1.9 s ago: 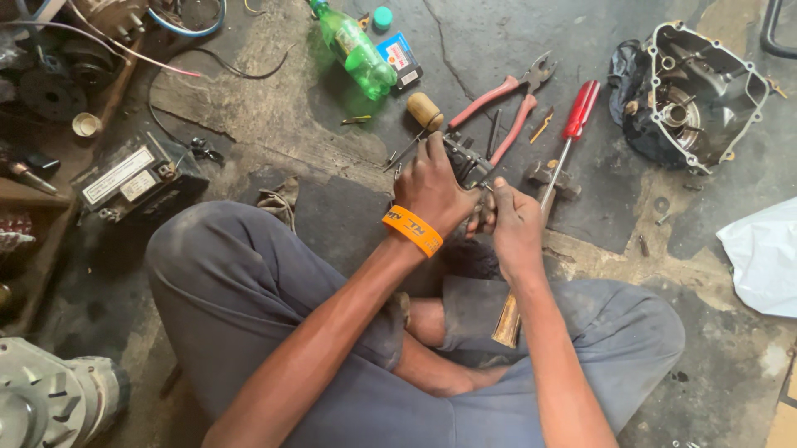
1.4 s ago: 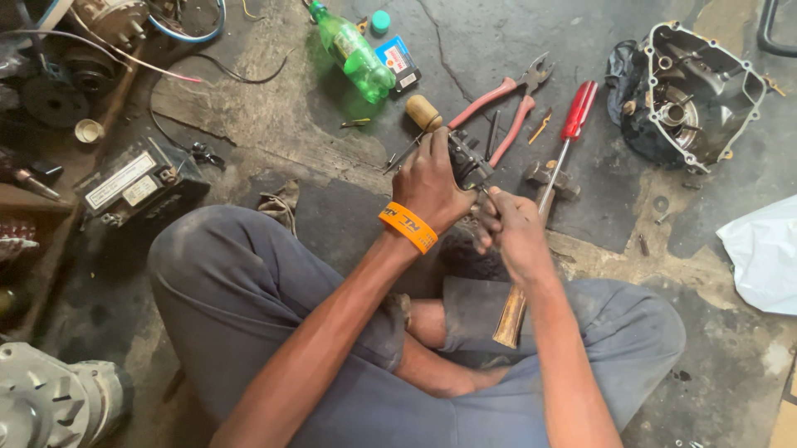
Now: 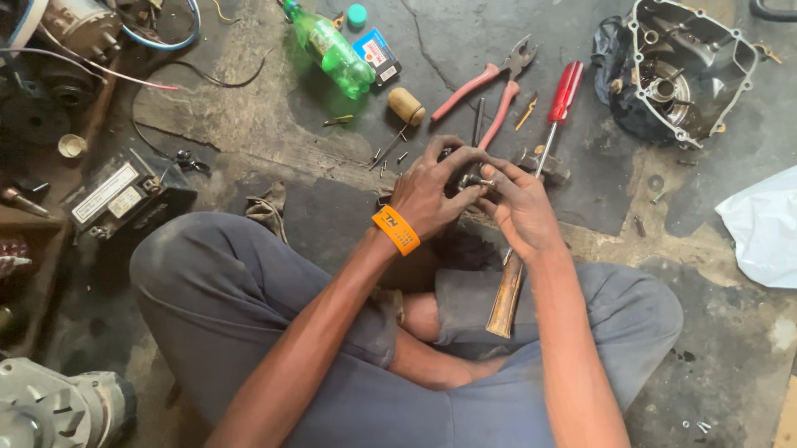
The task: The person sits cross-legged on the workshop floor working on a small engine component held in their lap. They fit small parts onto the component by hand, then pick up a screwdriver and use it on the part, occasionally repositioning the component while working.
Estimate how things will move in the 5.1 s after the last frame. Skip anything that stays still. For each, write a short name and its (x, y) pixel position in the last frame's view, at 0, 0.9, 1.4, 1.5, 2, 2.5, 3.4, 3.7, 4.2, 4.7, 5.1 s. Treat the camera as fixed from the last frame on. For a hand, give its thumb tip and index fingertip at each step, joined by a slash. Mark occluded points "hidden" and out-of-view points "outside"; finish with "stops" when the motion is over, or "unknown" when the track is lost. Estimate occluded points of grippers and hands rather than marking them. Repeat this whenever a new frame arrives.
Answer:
dark metal carburetor: (462, 183) (458, 189) (445, 172) (441, 162) (436, 149) (436, 155) (439, 164) (448, 206) (445, 238) (440, 235) (439, 234)
long red-handled screwdriver: (552, 134) (552, 134) (548, 156) (566, 137) (655, 109) (632, 119) (630, 126) (648, 159) (642, 206) (639, 178) (638, 199)
brass adjusting screw: (483, 182) (474, 190) (474, 187) (466, 173) (453, 145) (449, 154) (458, 164) (473, 196) (478, 229) (474, 218) (470, 219)
left hand: (481, 192)/(481, 157) (469, 197)/(475, 169) (465, 195)/(474, 165) (460, 182)/(466, 152) (452, 157)/(446, 131) (454, 163)/(450, 136) (457, 173)/(454, 148) (469, 208)/(475, 190) (471, 243)/(480, 226) (468, 232)/(472, 215) (464, 232)/(467, 216)
right hand: (492, 174)/(482, 160) (480, 182)/(477, 173) (549, 115)/(572, 90) (568, 113)/(601, 76) (723, 92)/(767, 72) (717, 102)/(751, 86) (709, 108)/(739, 90) outside/(769, 130) (740, 184)/(731, 181) (735, 184)/(731, 179) (733, 193)/(732, 186)

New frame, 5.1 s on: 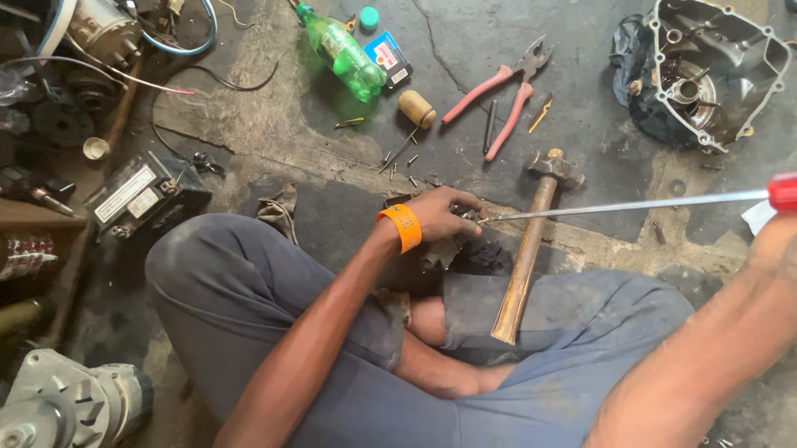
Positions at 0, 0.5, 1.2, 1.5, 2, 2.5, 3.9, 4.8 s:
dark metal carburetor: (451, 236) (463, 205) (473, 215) (468, 218) stops
long red-handled screwdriver: (660, 203) (670, 218) (609, 342) (591, 355) (572, 360) (606, 354) (608, 358) (607, 350)
left hand: (476, 234)/(480, 219) (473, 221)/(480, 198) (478, 231)/(496, 212) (473, 237)/(490, 221) stops
right hand: (764, 198)/(764, 190) (790, 248)/(793, 235) (669, 422)/(676, 392) (656, 429)/(643, 411) (632, 431)/(629, 418) (675, 440)/(700, 417) (695, 424)/(660, 410) (690, 442)/(694, 407)

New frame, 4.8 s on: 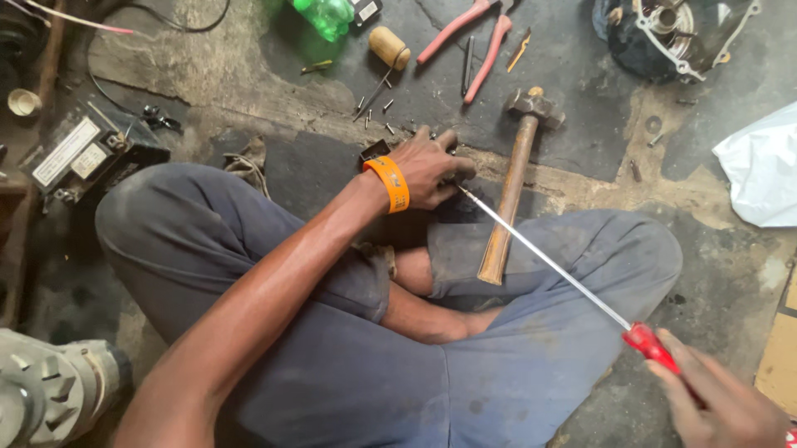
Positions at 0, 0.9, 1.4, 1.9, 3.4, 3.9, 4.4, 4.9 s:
dark metal carburetor: (445, 173) (441, 173) (442, 178) (442, 179) (444, 182) (451, 170) (459, 170) (489, 149)
long red-handled screwdriver: (585, 291) (574, 300) (574, 313) (565, 325) (567, 309) (587, 307) (525, 135) (501, 110)
brass adjusting screw: (460, 187) (455, 189) (455, 195) (456, 196) hidden (467, 180) (480, 187) (500, 198)
left hand: (449, 192)/(466, 176) (444, 194)/(466, 175) (443, 198)/(464, 180) (449, 200)/(469, 180) (447, 197)/(470, 178) (459, 187)/(473, 163) (477, 185)/(474, 96) (489, 192)/(498, 77)
right hand: (661, 366)/(664, 335) (644, 365)/(639, 348) (637, 360)/(613, 368) (634, 375)/(600, 379) (630, 383)/(638, 356) (642, 382)/(651, 348) (500, 213)/(523, 166) (560, 153)/(509, 109)

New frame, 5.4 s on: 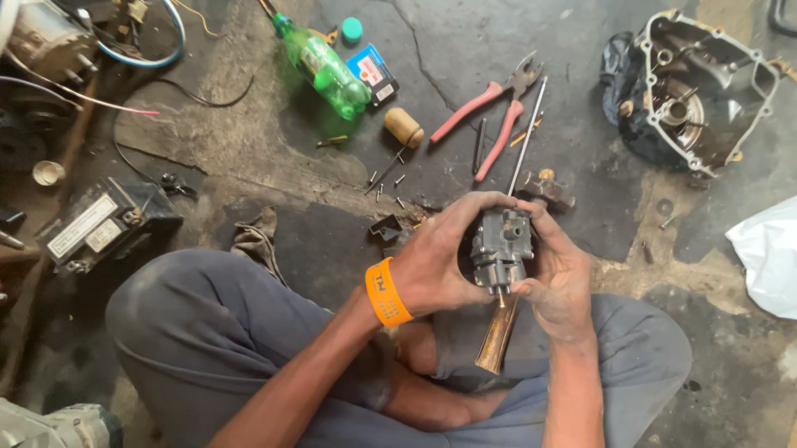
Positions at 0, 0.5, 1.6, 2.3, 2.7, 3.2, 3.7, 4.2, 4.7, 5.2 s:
dark metal carburetor: (502, 248) (516, 275) (530, 297) (468, 222) (456, 237) (453, 239) (458, 240) (449, 212) (359, 117) (412, 122)
left hand: (507, 293)/(511, 197) (511, 315)/(519, 218) (517, 323)/(510, 231) (491, 233)/(484, 184) (477, 223)/(469, 189) (471, 201)/(471, 204) (481, 203)/(478, 202) (463, 169)/(463, 162) (330, 78)/(321, 65) (373, 80)/(386, 65)
right hand: (516, 290)/(522, 204) (509, 324)/(534, 224) (536, 327)/(523, 243) (492, 224)/(481, 190) (489, 205)/(469, 204) (495, 206)/(470, 200) (496, 205)/(471, 204) (529, 191)/(497, 182) (470, 212)/(466, 200) (439, 192)/(435, 179)

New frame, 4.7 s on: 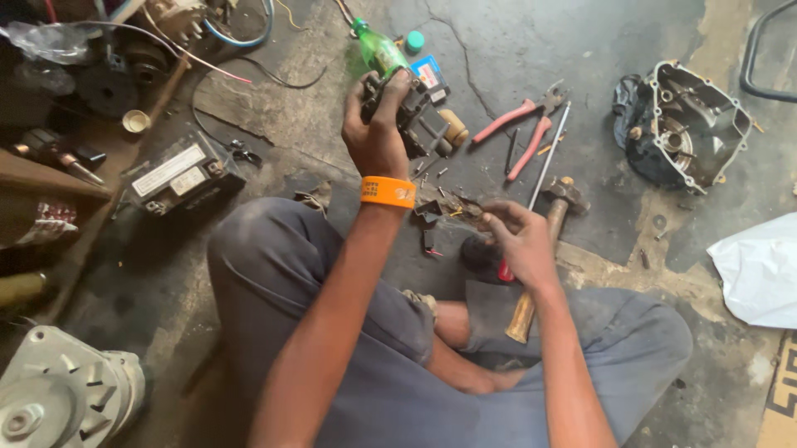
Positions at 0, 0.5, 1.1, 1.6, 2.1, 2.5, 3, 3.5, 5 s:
dark metal carburetor: (410, 115) (453, 125) (468, 172) (467, 187) (488, 214) (495, 218) stops
small steel screw: hidden hidden (510, 185) (491, 191) (503, 202) (511, 208) stops
left hand: (395, 76)/(382, 67) (425, 85)/(436, 75) (484, 147)/(467, 139) (488, 164)/(462, 152) (500, 181)/(474, 184) (506, 186)/(487, 197) (508, 186)/(491, 198) (509, 188)/(487, 195) (510, 189)/(479, 185)
right hand: (487, 215)/(483, 206) (456, 199)/(452, 187) (515, 197)/(515, 187) (498, 200)/(500, 189) (511, 208)/(513, 196) (521, 214)/(524, 207) stops

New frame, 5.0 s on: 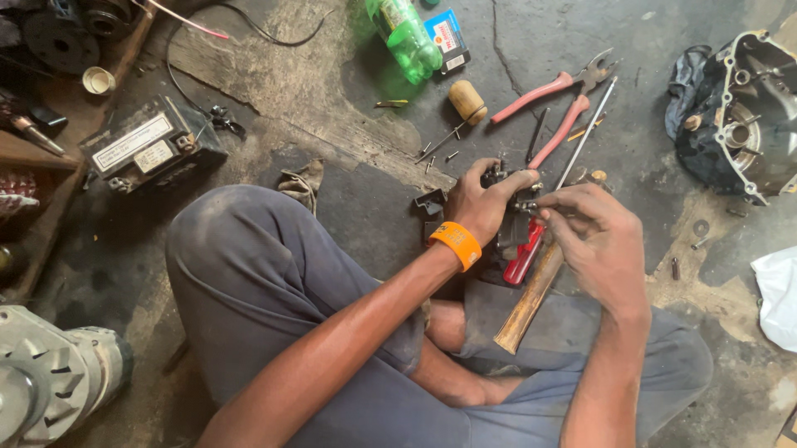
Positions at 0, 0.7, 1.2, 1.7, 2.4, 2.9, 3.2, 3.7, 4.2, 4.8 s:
dark metal carburetor: (514, 212) (512, 208) (509, 211) (512, 219) (525, 200) (510, 83) (477, 70) (523, 183) (503, 203) (508, 219)
small steel screw: hidden hidden hidden hidden hidden hidden hidden (588, 177) (544, 185) (550, 199)
left hand: (532, 176)/(497, 166) (534, 177)/(498, 168) (500, 151)/(516, 166) (500, 161)/(527, 185) (545, 169)/(518, 158) (496, 38)/(489, 24) (448, 13)/outside (542, 139)/(542, 145) (529, 174)/(519, 160) (527, 233)/(523, 182)
right hand: (545, 212)/(542, 201) (544, 212)/(542, 205) (565, 195)/(555, 191) (552, 206)/(545, 196) (561, 198)/(561, 185) (509, 160)/(522, 151) (481, 134)/(502, 130) (579, 190)/(588, 171) (546, 193)/(546, 176) (572, 204)/(573, 188)

